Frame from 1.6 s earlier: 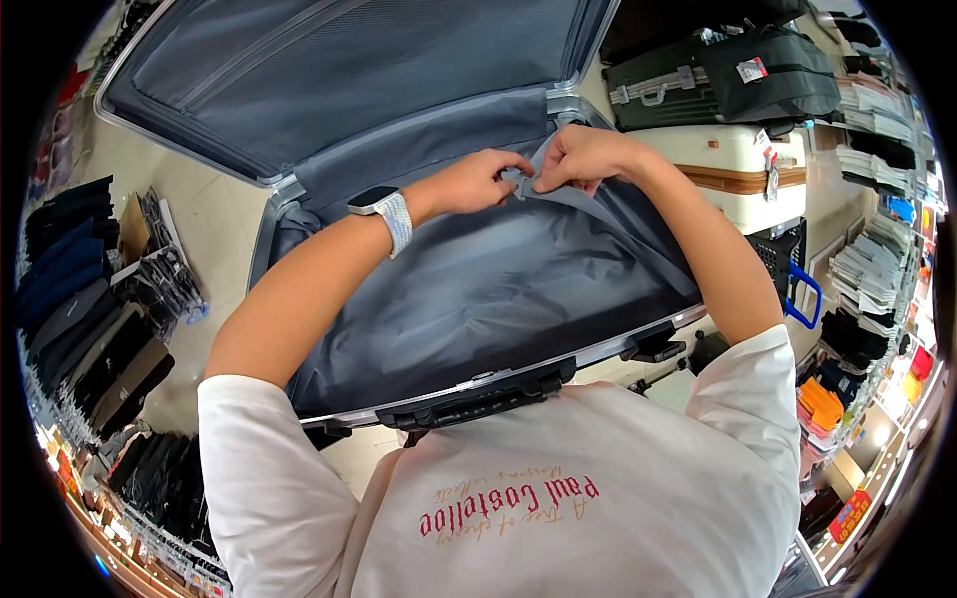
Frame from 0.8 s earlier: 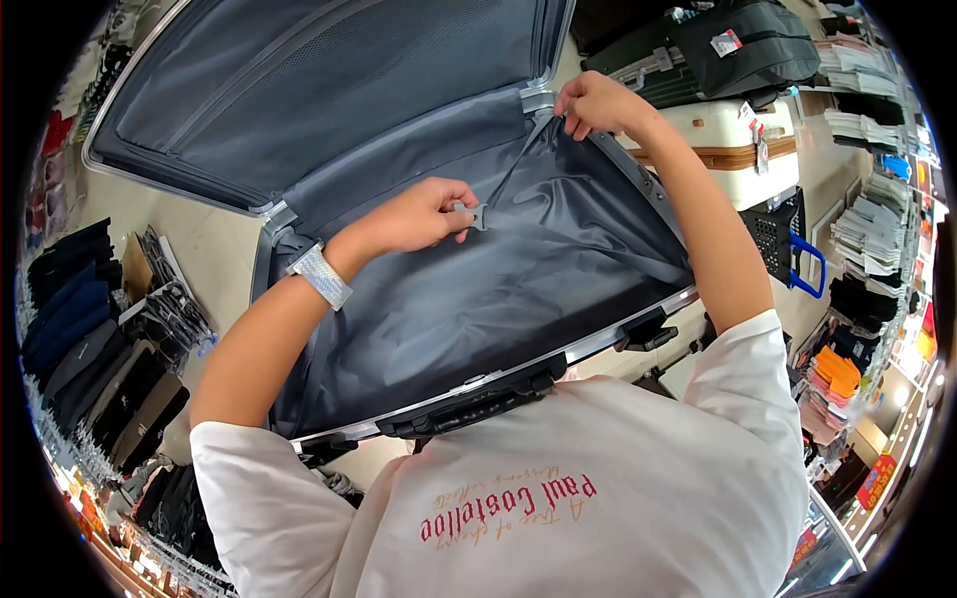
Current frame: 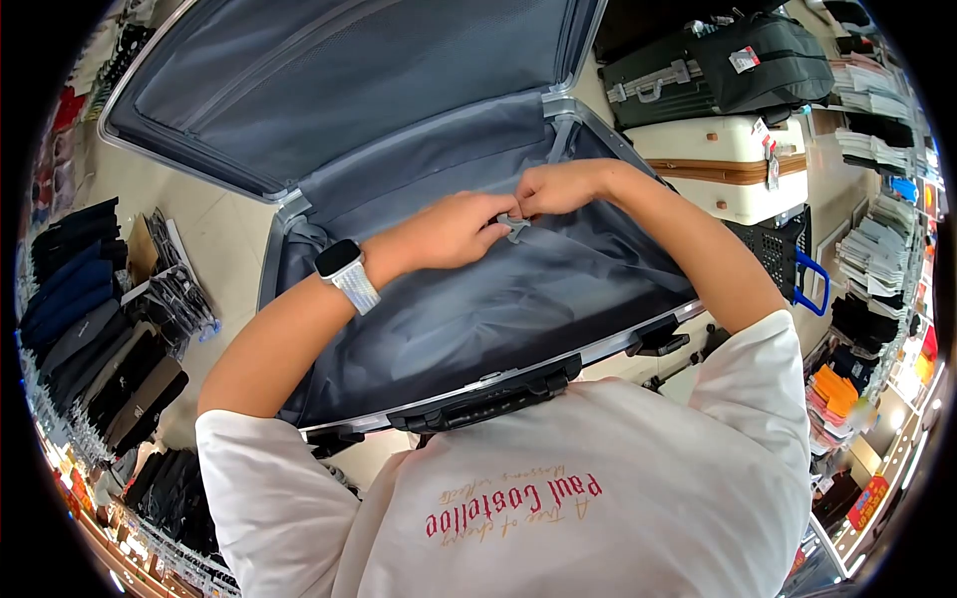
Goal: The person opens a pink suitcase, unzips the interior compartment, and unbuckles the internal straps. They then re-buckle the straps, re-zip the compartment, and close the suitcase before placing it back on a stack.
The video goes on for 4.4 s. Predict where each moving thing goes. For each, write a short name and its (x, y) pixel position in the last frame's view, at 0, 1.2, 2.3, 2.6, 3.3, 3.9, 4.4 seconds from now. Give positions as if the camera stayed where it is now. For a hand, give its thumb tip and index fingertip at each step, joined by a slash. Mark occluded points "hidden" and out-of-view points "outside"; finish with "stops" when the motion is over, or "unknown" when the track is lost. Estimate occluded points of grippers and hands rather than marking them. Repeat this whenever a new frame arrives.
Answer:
grey strap with socket buckle: (514, 226) (536, 216) (539, 211) (539, 202) (540, 214) (551, 210) (561, 224)
left hand: (506, 228)/(513, 220) (524, 207)/(525, 215) (529, 207)/(521, 211) (534, 190)/(524, 200) (536, 198)/(526, 205) (543, 199)/(534, 204) (562, 232)/(557, 226)
right hand: (520, 213)/(531, 223) (563, 223)/(562, 199) (551, 200)/(549, 216) (548, 207)/(546, 224) (553, 225)/(547, 222) (571, 196)/(575, 205) (552, 211)/(572, 222)

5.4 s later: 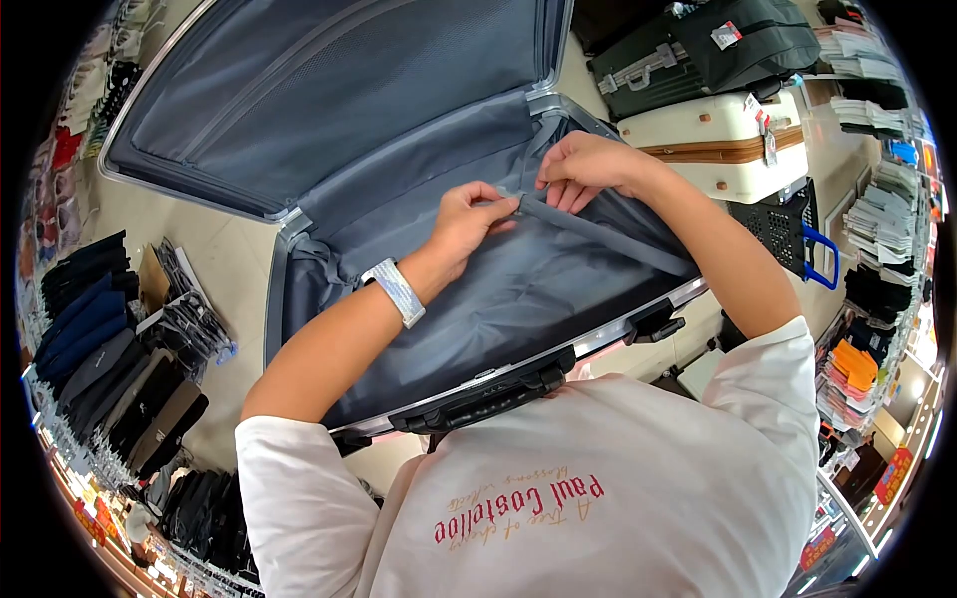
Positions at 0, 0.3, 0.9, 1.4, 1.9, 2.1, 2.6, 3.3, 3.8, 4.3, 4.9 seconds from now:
grey strap with socket buckle: (525, 202) (520, 201) (513, 205) (502, 215) (494, 209) (508, 209) (484, 212) (494, 249) (488, 225) stops
grey strap with pronged buckle: (318, 257) (318, 257) (318, 257) (318, 257) (318, 257) (318, 257) (318, 257) (347, 282) (314, 247) (295, 243) (289, 262)
left hand: (515, 200)/(508, 203) (504, 200)/(491, 210) (503, 202)/(498, 204) (498, 212)/(498, 209) (483, 206)/(485, 209) (502, 205)/(502, 208) (475, 204)/(474, 205) (361, 288)/(345, 280) (335, 254)/(334, 258) (301, 242)/(318, 235) (307, 255)/(306, 252)
right hand: (547, 178)/(546, 189) (551, 178)/(548, 189) (529, 223)/(508, 190) (537, 201)/(531, 185) (574, 156)/(572, 165) (549, 171)/(547, 174) (515, 218)/(527, 208) (526, 251)/(537, 239) (497, 217)/(497, 203) (335, 232)/(329, 208) (294, 241)/(304, 244)

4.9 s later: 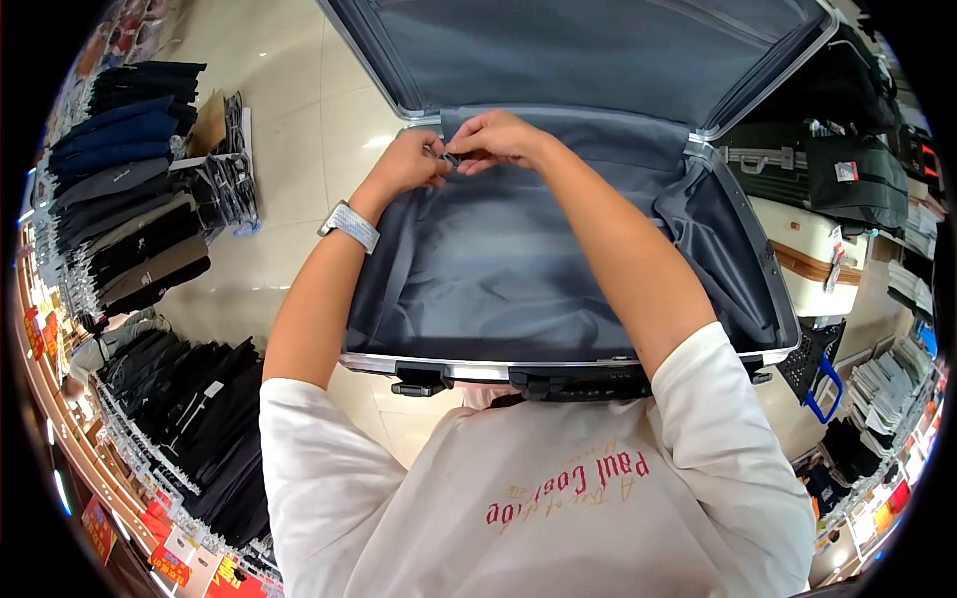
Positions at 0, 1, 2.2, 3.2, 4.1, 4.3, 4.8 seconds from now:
grey strap with pronged buckle: (450, 158) (463, 156) (504, 193) (481, 178) (496, 181) (494, 181) (487, 183)
left hand: (449, 163)/(445, 160) (452, 166)/(442, 178) (479, 183)/(473, 192) (465, 182)/(459, 177) (488, 207)/(485, 215) (486, 203)/(486, 211) (477, 205)/(475, 210)
right hand: (449, 142)/(453, 150) (477, 149)/(472, 148) (511, 184)/(506, 184) (484, 166)/(481, 169) (514, 175)/(508, 172) (507, 172)/(505, 172) (484, 171)/(485, 170)

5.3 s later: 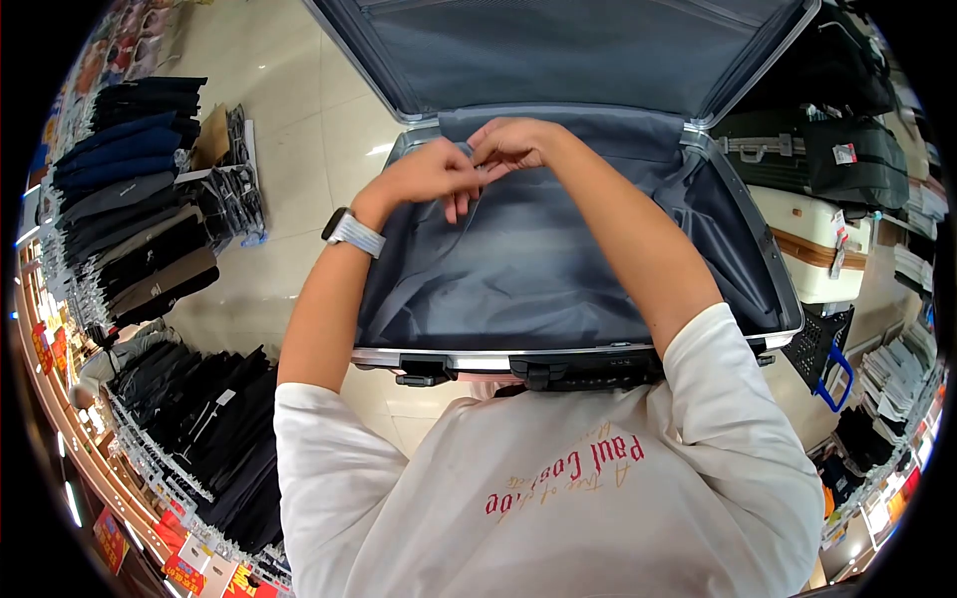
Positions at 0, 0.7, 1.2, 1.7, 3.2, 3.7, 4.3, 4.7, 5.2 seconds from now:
grey strap with pronged buckle: (478, 167) (499, 180) (519, 206) (482, 166) (504, 182) (509, 190) (513, 190) (513, 192) (548, 205)
left hand: (476, 184)/(468, 198) (427, 148)/(435, 159) (418, 149)/(426, 158) (446, 173)/(449, 172) (494, 193)/(492, 204) (475, 160)/(481, 154) (499, 180)/(497, 186) (496, 192)/(495, 191) (427, 159)/(430, 158)
right hand: (471, 163)/(466, 164) (489, 178)/(472, 174) (518, 201)/(511, 203) (493, 170)/(483, 168) (507, 180)/(519, 183) (523, 197)/(527, 201) (536, 204)/(542, 206) (529, 205)/(539, 207) (565, 219)/(575, 221)

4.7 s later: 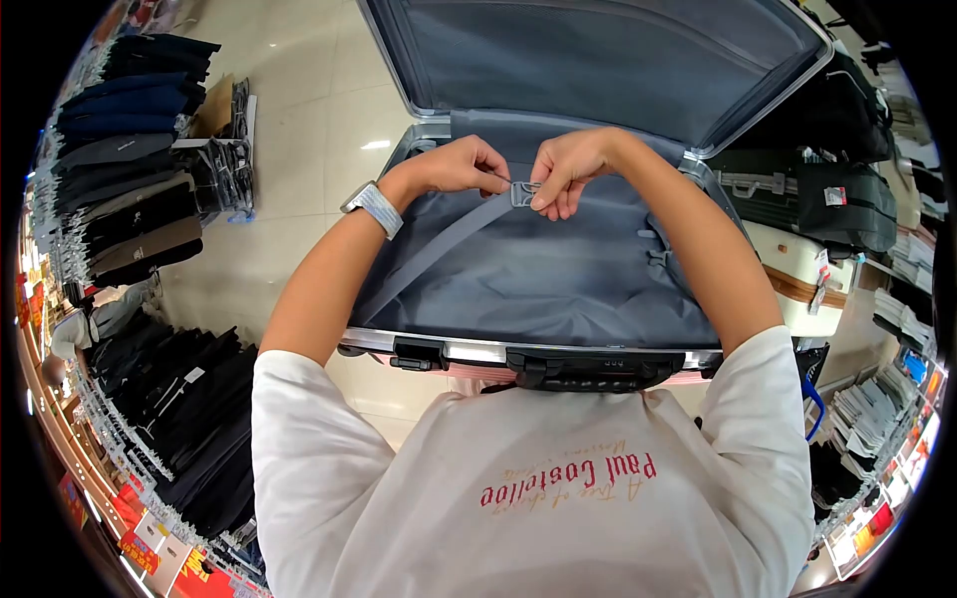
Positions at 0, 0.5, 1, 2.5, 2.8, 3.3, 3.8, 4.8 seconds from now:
grey strap with socket buckle: (658, 254) (658, 254) (658, 254) (654, 217) (637, 221) (659, 191) (673, 186) (594, 233)
grey strap with pronged buckle: (522, 194) (552, 212) (560, 204) (522, 188) (523, 183) (524, 183) (524, 184) (565, 226)
left hand: (506, 192)/(504, 192) (438, 153)/(440, 152) (506, 175)/(493, 184) (529, 200)/(510, 209) (527, 194)/(511, 205) (527, 193)/(512, 202) (527, 193)/(511, 206) (563, 233)/(550, 245)
right hand: (537, 208)/(545, 212) (568, 227)/(576, 230) (574, 216)/(586, 225) (664, 262)/(658, 246) (628, 228)/(629, 223) (659, 217)/(658, 205) (672, 195)/(666, 175) (598, 235)/(568, 213)

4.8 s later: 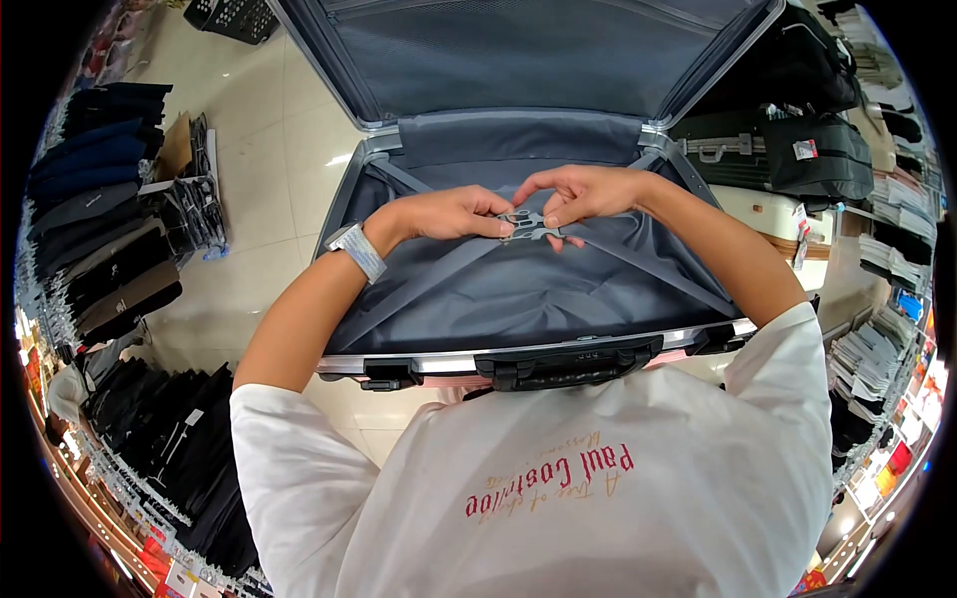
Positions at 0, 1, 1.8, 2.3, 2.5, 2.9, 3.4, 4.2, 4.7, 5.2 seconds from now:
grey strap with socket buckle: (547, 227) (546, 231) (553, 216) (550, 228) (548, 227) (536, 200) (550, 210) (559, 220) (550, 231) (547, 227)
left hand: (517, 231)/(507, 244) (521, 239)/(519, 247) (510, 226)/(503, 218) (513, 242)/(493, 260) (523, 235)/(514, 250) (512, 242)/(504, 252) (500, 228)/(496, 237) (529, 233)/(528, 237) (513, 231)/(515, 232) (514, 222)/(515, 224)
right hand: (554, 227)/(522, 209) (548, 226)/(527, 222) (553, 236)/(540, 220) (544, 243)/(547, 216) (542, 243)/(550, 222) (526, 220)/(529, 204) (540, 230)/(542, 210) (550, 235)/(553, 222) (546, 245)/(549, 228) (542, 243)/(545, 223)

